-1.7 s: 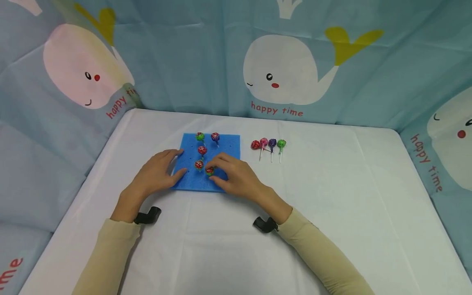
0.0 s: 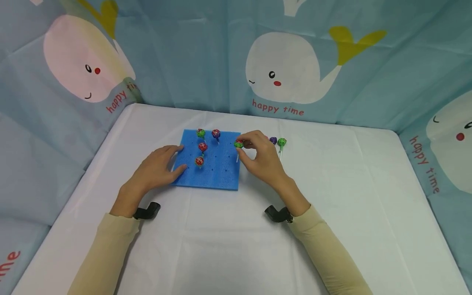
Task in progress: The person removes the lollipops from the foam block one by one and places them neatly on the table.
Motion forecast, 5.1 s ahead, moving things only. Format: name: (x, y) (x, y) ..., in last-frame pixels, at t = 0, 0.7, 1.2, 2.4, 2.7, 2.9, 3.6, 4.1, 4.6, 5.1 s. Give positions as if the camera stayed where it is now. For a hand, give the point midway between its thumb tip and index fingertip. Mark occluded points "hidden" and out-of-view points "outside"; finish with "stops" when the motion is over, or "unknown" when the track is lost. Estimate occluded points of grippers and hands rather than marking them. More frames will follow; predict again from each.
green lollipop: (239, 145) (261, 137) (274, 137) (293, 140) stops
right hand: (232, 145) (255, 137) (269, 137) (290, 138) (289, 139) (289, 140) (290, 138) (285, 137) (273, 140) (256, 146)

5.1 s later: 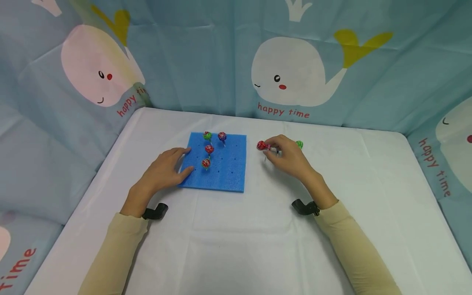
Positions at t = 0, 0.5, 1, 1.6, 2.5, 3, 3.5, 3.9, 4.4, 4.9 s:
purple lollipop: (222, 136) (222, 136) (222, 136) (222, 136) (223, 137) (223, 137) (224, 134) (223, 134) (233, 135) (257, 138)
right hand: (261, 148) (243, 145) (226, 141) (214, 138) (216, 138) (216, 138) (217, 135) (217, 135) (227, 136) (252, 138)

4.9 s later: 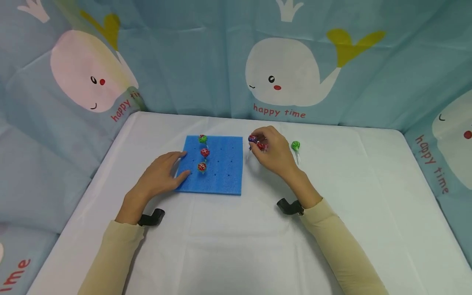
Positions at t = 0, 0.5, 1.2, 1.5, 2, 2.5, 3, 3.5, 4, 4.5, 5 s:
purple lollipop: (252, 139) (278, 142) (305, 140) (310, 139) (306, 143) (303, 145) stops
right hand: (248, 140) (275, 141) (303, 140) (308, 139) (304, 142) (302, 144) (302, 140) (295, 141) (272, 146) (252, 147) (232, 155)

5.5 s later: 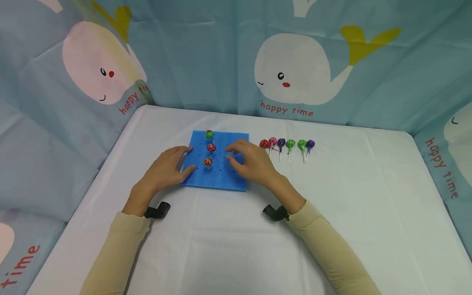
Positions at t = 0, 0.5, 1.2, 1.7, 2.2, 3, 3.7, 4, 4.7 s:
green lollipop: (208, 162) (208, 162) (205, 163) (207, 161) (206, 161) (208, 157) (241, 151) (261, 148) (284, 144)
right hand: (221, 156) (209, 159) (198, 166) (199, 164) (198, 164) (200, 160) (235, 151) (257, 149) (282, 144)

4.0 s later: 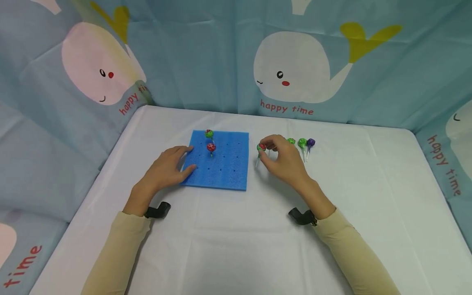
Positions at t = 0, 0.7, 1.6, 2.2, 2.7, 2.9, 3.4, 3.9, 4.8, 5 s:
green lollipop: (261, 147) (284, 143) (317, 140) (319, 143) stops
right hand: (256, 148) (282, 143) (314, 139) (317, 142) (319, 143) (318, 143) (319, 141) (308, 138) (269, 145) (260, 146)

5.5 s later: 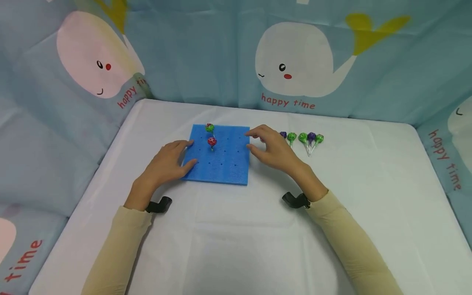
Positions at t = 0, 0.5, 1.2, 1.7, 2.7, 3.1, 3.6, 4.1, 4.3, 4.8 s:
red lollipop: (212, 142) (212, 142) (212, 142) (212, 142) (212, 143) (212, 142) (211, 141) (214, 137) (215, 137) (227, 136)
right hand: (244, 141) (226, 144) (212, 145) (204, 145) (203, 146) (204, 145) (204, 144) (206, 138) (209, 139) (221, 138)

